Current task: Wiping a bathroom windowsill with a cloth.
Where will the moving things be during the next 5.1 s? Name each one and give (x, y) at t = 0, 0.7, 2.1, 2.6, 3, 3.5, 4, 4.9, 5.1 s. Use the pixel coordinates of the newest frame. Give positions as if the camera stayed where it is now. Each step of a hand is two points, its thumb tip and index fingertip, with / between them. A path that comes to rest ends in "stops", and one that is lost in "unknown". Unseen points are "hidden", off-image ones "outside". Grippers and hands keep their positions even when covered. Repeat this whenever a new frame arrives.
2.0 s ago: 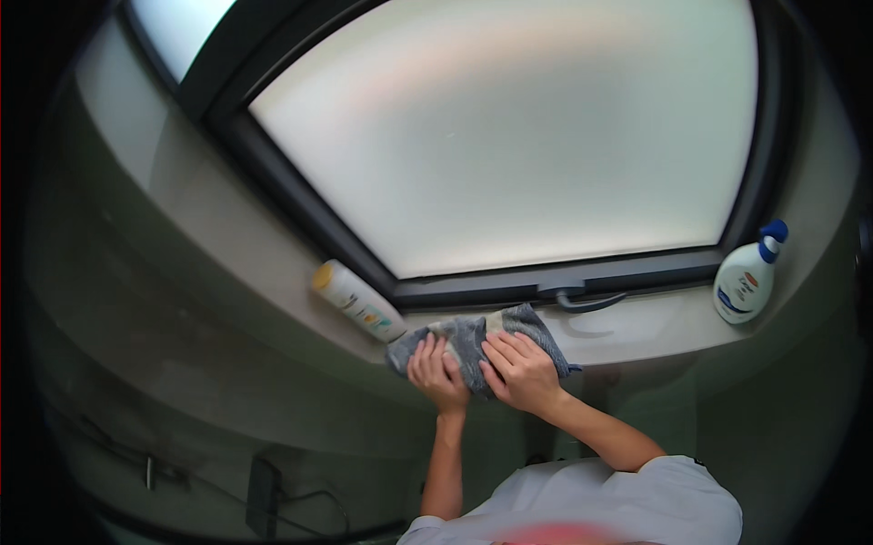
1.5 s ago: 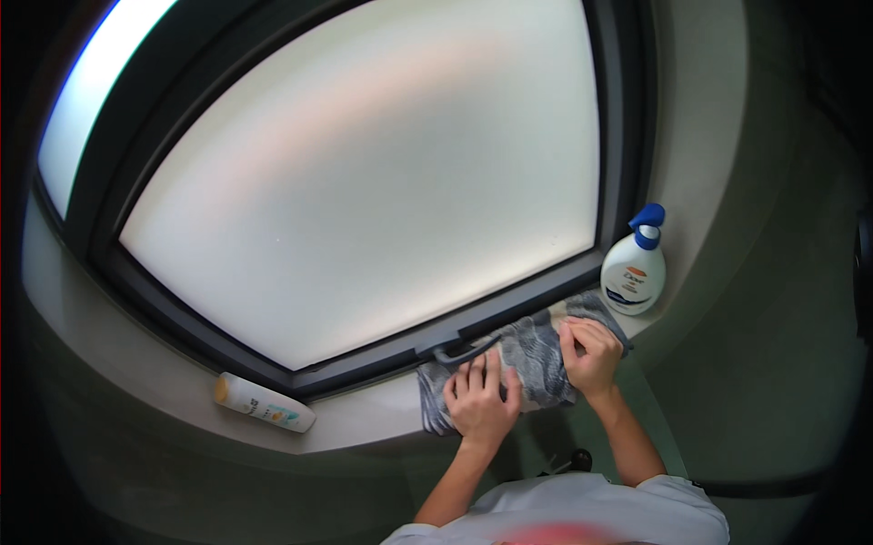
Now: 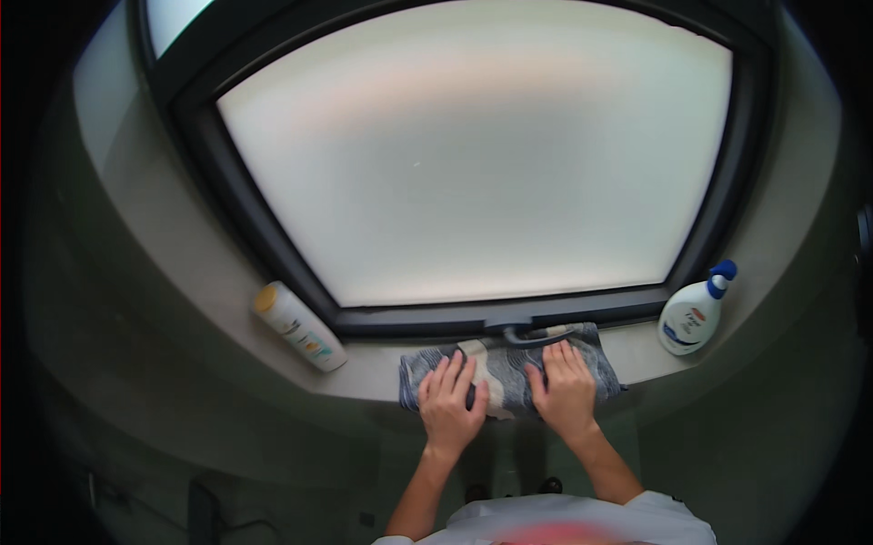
gray and cream striped cloth: (507, 372) (512, 370) (558, 363) (426, 368) (545, 362) (408, 375) (538, 371) (440, 379) (530, 375)
left hand: (483, 384)/(471, 360) (480, 377)/(468, 350) (551, 381)/(540, 350) (403, 384)/(393, 361) (530, 383)/(523, 356) (392, 400)/(385, 379) (519, 395)/(513, 371) (402, 397)/(400, 376) (506, 398)/(505, 378)
right hand: (527, 370)/(547, 348) (544, 361)/(551, 348) (576, 374)/(591, 348) (429, 393)/(444, 359) (568, 362)/(574, 344) (407, 396)/(411, 367) (560, 383)/(567, 356) (454, 414)/(457, 383) (543, 402)/(555, 371)

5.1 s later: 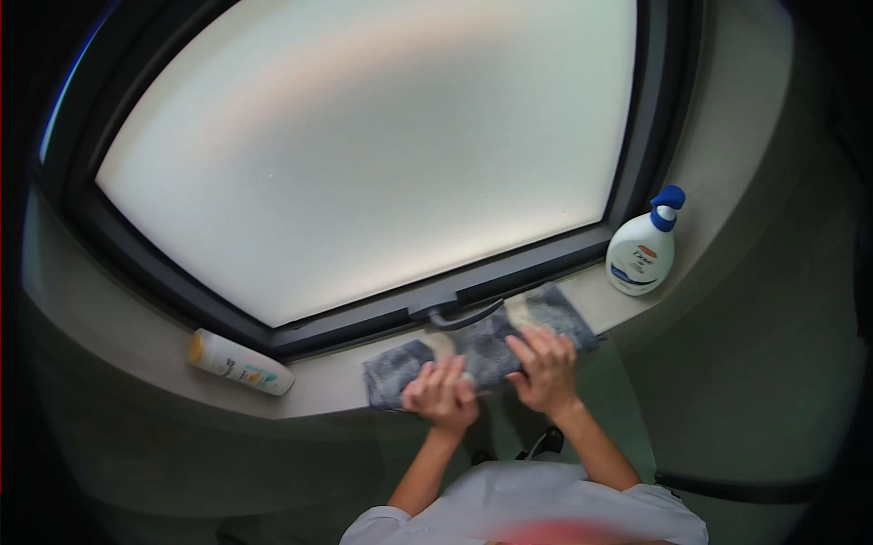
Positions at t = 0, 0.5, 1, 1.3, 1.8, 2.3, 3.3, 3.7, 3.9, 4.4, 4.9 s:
gray and cream striped cloth: (480, 352) (428, 369) (387, 373) (500, 338) (412, 362) (383, 367) (371, 379) (421, 368) (487, 345) (371, 377) (432, 360)
left hand: (462, 380)/(456, 360) (422, 395)/(408, 374) (371, 398)/(360, 378) (482, 363)/(471, 339) (396, 380)/(381, 360) (353, 402)/(342, 383) (370, 411)/(348, 400) (394, 406)/(373, 392) (456, 384)/(440, 361) (359, 404)/(340, 390) (410, 405)/(382, 384)
right hand: (501, 376)/(506, 342) (454, 392)/(449, 368) (418, 401)/(408, 377) (522, 364)/(528, 333) (427, 375)/(427, 350) (403, 386)/(403, 365) (364, 397)/(369, 387) (445, 382)/(448, 365) (510, 344)/(514, 335) (366, 391)/(375, 382) (454, 375)/(457, 354)

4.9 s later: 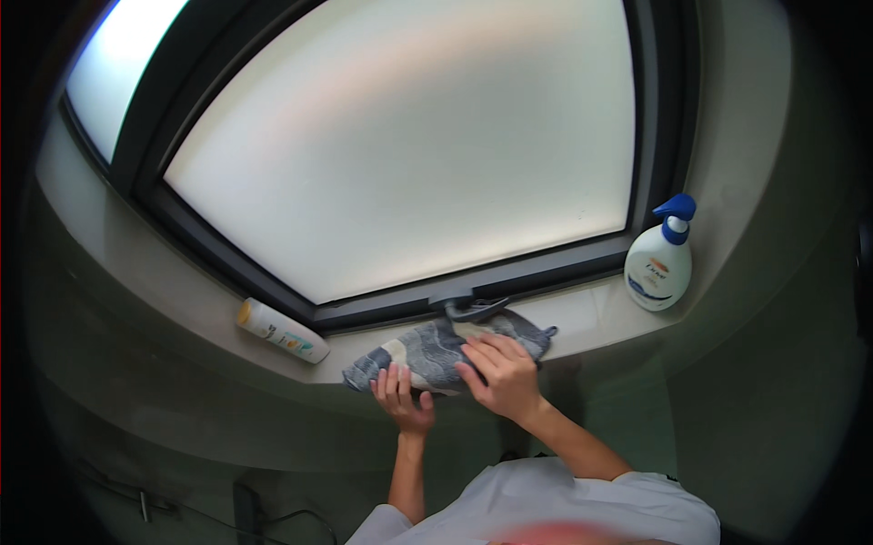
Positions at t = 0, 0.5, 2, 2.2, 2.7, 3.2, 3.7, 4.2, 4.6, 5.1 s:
gray and cream striped cloth: (447, 352) (493, 344) (416, 359) (469, 354) (387, 356) (507, 345) (414, 358) (407, 357) (513, 339) (451, 352)
left hand: (424, 391)/(401, 368) (473, 378)/(456, 356) (396, 379)/(385, 362) (445, 368)/(438, 348) (360, 375)/(354, 357) (497, 350)/(481, 333) (407, 372)/(391, 350) (384, 372)/(374, 353) (488, 362)/(478, 338) (438, 374)/(422, 351)
right hand: (461, 367)/(468, 348) (510, 379)/(524, 344) (436, 386)/(432, 357) (493, 375)/(500, 341) (394, 383)/(392, 350) (536, 353)/(542, 328) (433, 369)/(431, 345) (422, 366)/(429, 341) (535, 342)/(545, 320) (476, 358)/(477, 333)

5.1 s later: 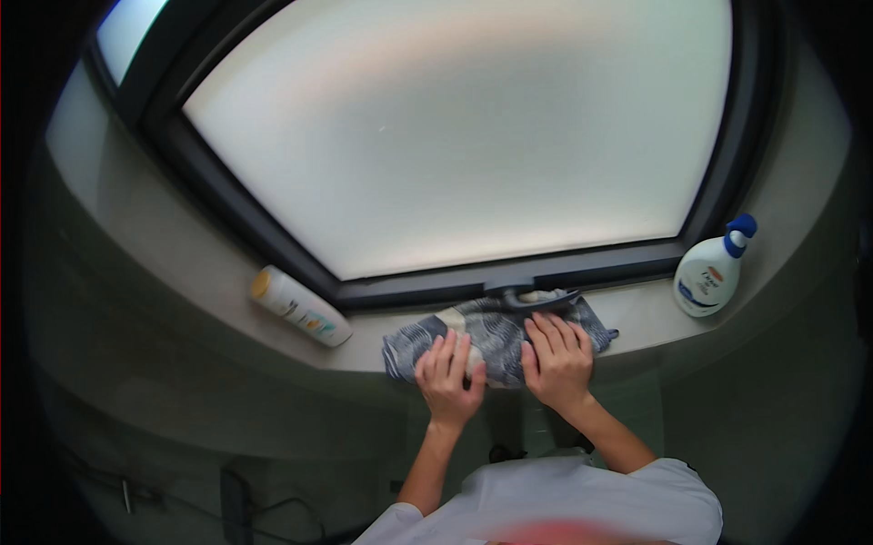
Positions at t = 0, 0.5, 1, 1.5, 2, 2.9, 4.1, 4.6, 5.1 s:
gray and cream striped cloth: (496, 339) (419, 345) (561, 334) (547, 334) (473, 340) (564, 325) (524, 333) (539, 331) (549, 326)
left hand: (479, 362)/(463, 336) (393, 359)/(384, 339) (536, 354)/(527, 328) (536, 365)/(522, 337) (457, 371)/(438, 345) (544, 357)/(523, 327) (511, 365)/(497, 344) (518, 365)/(499, 345) (523, 360)/(504, 334)
right hand: (524, 348)/(528, 321) (441, 376)/(445, 345) (588, 347)/(601, 320) (546, 354)/(566, 321) (465, 373)/(471, 339) (562, 366)/(571, 331) (520, 368)/(525, 339) (543, 366)/(544, 338) (571, 370)/(572, 345)

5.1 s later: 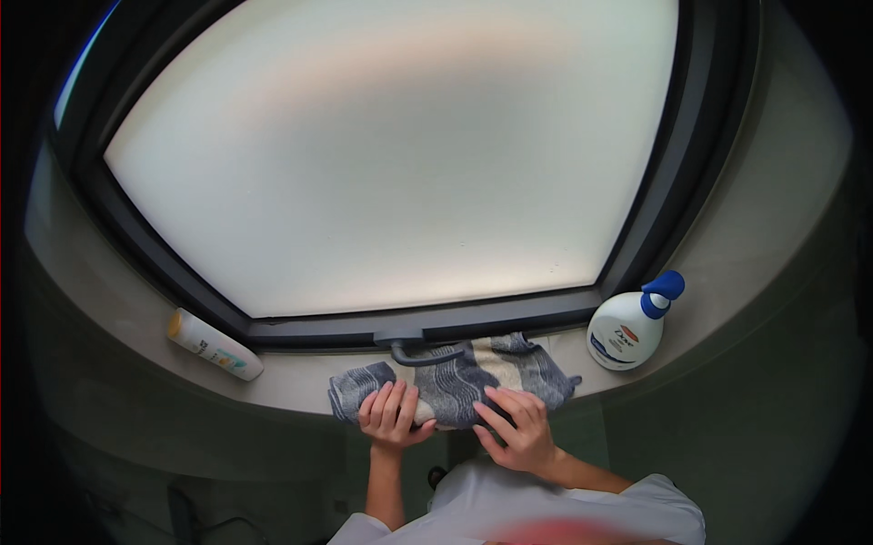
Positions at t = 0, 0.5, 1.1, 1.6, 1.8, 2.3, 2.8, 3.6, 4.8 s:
gray and cream striped cloth: (454, 384) (436, 395) (454, 389) (441, 386) (465, 382) (458, 381) (442, 385) (457, 376) (461, 370)
left hand: (429, 418)/(408, 391) (400, 426)/(374, 398) (405, 425)/(383, 399) (427, 415)/(417, 392) (443, 414)/(433, 393) (433, 416)/(420, 397) (427, 413)/(408, 401) (411, 409)/(396, 388) (414, 405)/(393, 381)
right hand: (479, 430)/(477, 406) (457, 433)/(453, 401) (466, 434)/(473, 396) (472, 410)/(475, 395) (494, 402)/(495, 391) (489, 400)/(490, 394) (453, 409)/(458, 399) (473, 403)/(481, 376) (474, 403)/(478, 379)

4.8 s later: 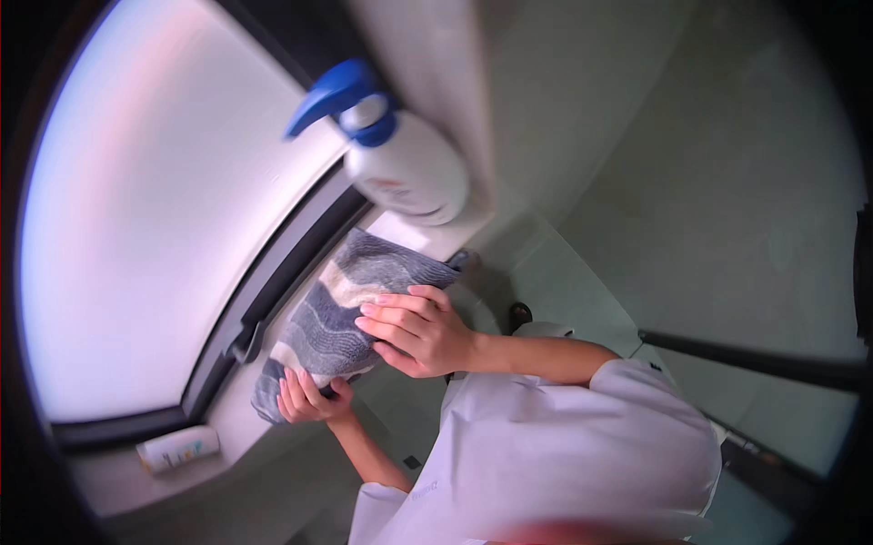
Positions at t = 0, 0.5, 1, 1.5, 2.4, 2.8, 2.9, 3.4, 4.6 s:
gray and cream striped cloth: (344, 316) (347, 333) (341, 326) (336, 331) (330, 334) (397, 268) (413, 253) (347, 323) (411, 258)
left hand: (332, 379)/(297, 373) (356, 377)/(325, 371) (354, 348)/(328, 341) (341, 351)/(312, 345) (333, 360)/(305, 352) (414, 290)/(372, 271) (432, 285)/(391, 262) (347, 349)/(319, 334) (396, 270)/(351, 258)
right hand: (378, 346)/(359, 323) (387, 348)/(372, 320) (385, 322)/(371, 287) (377, 316)/(355, 291) (372, 320)/(354, 292) (448, 230)/(444, 201) (460, 206)/(460, 183) (356, 309)/(345, 282) (446, 255)/(431, 208)

